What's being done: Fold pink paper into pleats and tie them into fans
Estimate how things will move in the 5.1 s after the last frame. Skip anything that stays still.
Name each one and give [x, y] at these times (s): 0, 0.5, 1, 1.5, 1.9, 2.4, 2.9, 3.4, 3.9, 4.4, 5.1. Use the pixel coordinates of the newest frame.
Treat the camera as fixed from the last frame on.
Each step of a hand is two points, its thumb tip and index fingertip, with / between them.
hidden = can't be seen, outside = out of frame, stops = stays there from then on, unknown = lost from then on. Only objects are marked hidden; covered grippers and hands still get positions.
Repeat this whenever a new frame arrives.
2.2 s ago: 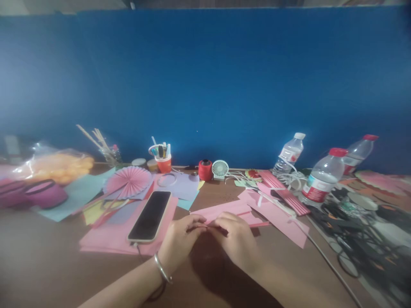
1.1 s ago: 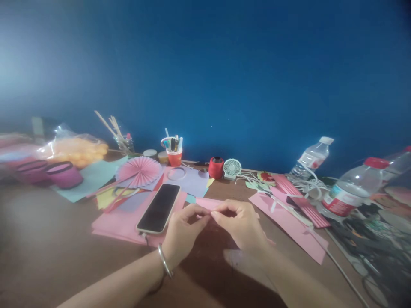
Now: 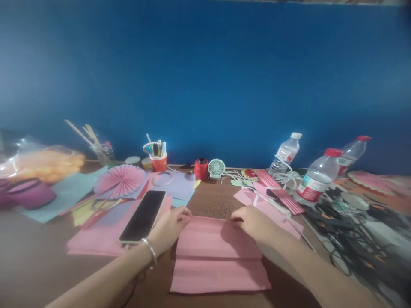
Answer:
creased pink paper sheet: [218, 256] [217, 250] [219, 260] [215, 257] [213, 256] [212, 259] [213, 257] [212, 255] [213, 252] stops
left hand: [189, 217]/[190, 220] [185, 217]/[188, 219] [190, 223]/[194, 220] [192, 220]/[195, 223] [192, 219]/[198, 218] [193, 219]/[198, 217] [193, 221]/[196, 219] [192, 220]/[195, 219] [192, 220]/[193, 217] [191, 219]/[191, 219] [192, 222]/[192, 221]
right hand: [238, 221]/[232, 226] [245, 217]/[237, 220] [203, 218]/[199, 220] [201, 221]/[193, 220] [200, 223]/[193, 219] [199, 223]/[196, 225] [201, 219]/[198, 224] [204, 219]/[197, 221] [199, 218]/[198, 224] stops

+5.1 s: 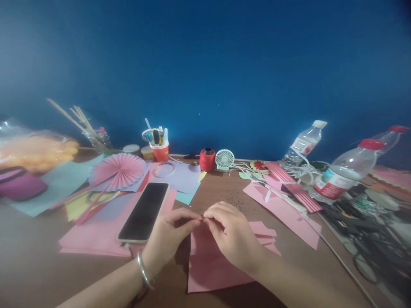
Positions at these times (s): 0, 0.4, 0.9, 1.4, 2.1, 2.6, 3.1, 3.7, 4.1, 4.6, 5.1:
creased pink paper sheet: [228, 255] [226, 256] [229, 268] [230, 248] [228, 248] [236, 259] [236, 260] [235, 254] [229, 256] stops
left hand: [200, 222]/[200, 220] [196, 222]/[194, 222] [195, 216]/[194, 214] [194, 221]/[192, 215] [192, 219]/[197, 222] [199, 228]/[203, 231] [196, 235]/[196, 240] [193, 238]/[196, 239] [196, 233]/[192, 242] [186, 232]/[197, 232] [182, 234]/[192, 237]
right hand: [210, 218]/[206, 226] [209, 219]/[203, 224] [221, 221]/[214, 221] [220, 213]/[217, 215] [252, 213]/[246, 213] [227, 223]/[223, 227] [212, 230]/[211, 233] [211, 233]/[213, 239] [220, 225]/[219, 232] [223, 221]/[225, 229] [243, 221]/[238, 221]

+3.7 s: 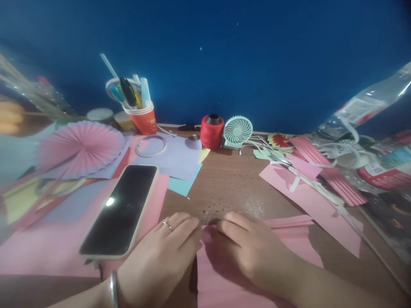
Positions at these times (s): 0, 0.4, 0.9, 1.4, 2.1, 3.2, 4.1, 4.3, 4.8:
creased pink paper sheet: [254, 278] [246, 283] [238, 281] [239, 275] [240, 273] [241, 274] [236, 275] [241, 284] [234, 291]
left hand: [191, 247]/[196, 244] [195, 245]/[189, 252] [180, 239]/[196, 236] [176, 241]/[190, 240] [171, 239]/[193, 234] [176, 236]/[201, 227] [194, 231]/[196, 238] [198, 239]/[198, 244] [198, 250]/[201, 249]
right hand: [217, 243]/[220, 248] [231, 232]/[228, 238] [235, 225]/[235, 232] [262, 223]/[254, 220] [274, 226]/[269, 227] [276, 249]/[271, 215] [277, 223]/[277, 230] [265, 232]/[252, 232] [269, 229]/[265, 235]

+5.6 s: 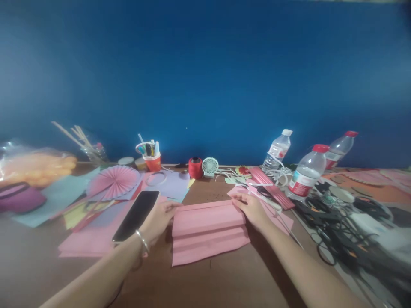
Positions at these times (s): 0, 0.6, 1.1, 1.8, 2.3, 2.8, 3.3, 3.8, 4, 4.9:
creased pink paper sheet: [208, 231] [207, 225] [208, 225] [209, 233] [209, 254] [217, 268] [202, 237] [204, 195] [205, 225] [214, 214]
left hand: [182, 208]/[184, 205] [178, 205]/[180, 199] [182, 212]/[181, 199] [183, 212]/[183, 208] [187, 222]/[191, 223] [198, 232]/[202, 236] [180, 213]/[182, 218] [172, 225]/[181, 226] [180, 239]/[182, 247] [188, 231]/[190, 238]
right hand: [234, 202]/[231, 197] [239, 204]/[232, 193] [242, 195]/[235, 193] [235, 202]/[233, 199] [223, 220]/[219, 217] [211, 230]/[210, 237] [229, 210]/[224, 213] [241, 219]/[235, 219] [232, 238]/[231, 245] [201, 230]/[201, 235]

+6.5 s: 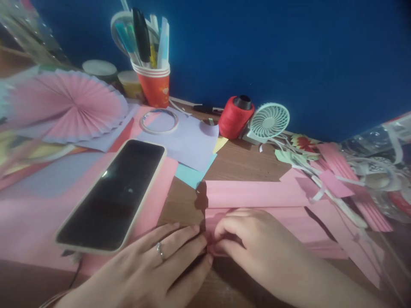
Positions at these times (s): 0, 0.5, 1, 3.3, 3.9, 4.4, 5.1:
creased pink paper sheet: [262, 219] [260, 217] [260, 217] [242, 215] [243, 215] [238, 215] [240, 216]
left hand: [188, 278]/[214, 257] [188, 278]/[211, 255] [182, 277]/[213, 260] [176, 275]/[197, 243] [187, 284]/[206, 245] [177, 251]/[194, 249] [178, 262]/[198, 251]
right hand: [224, 239]/[223, 253] [223, 242]/[225, 256] [223, 243]/[219, 255] [234, 238]/[237, 244] [235, 241]/[240, 246] [241, 244]/[252, 251] [241, 246]/[251, 250]

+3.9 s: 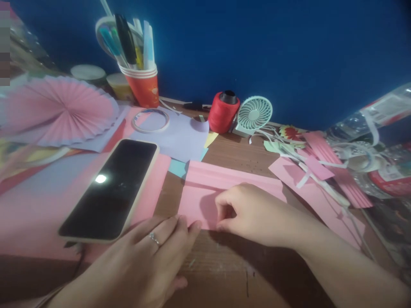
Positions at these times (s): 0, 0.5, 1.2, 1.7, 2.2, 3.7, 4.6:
creased pink paper sheet: [232, 201] [227, 201] [228, 202] [227, 202] [223, 201] stops
left hand: [183, 266]/[199, 231] [170, 234]/[188, 235] [171, 244]/[192, 236] [166, 255]/[204, 230] [168, 247]/[195, 230] [194, 264]/[211, 237] [205, 263]/[222, 238]
right hand: [225, 225]/[230, 229] [231, 227]/[241, 232] [231, 229]/[240, 231] [242, 225]/[245, 229] [229, 226]/[238, 229] [249, 236]/[246, 230] [252, 240]/[249, 231]

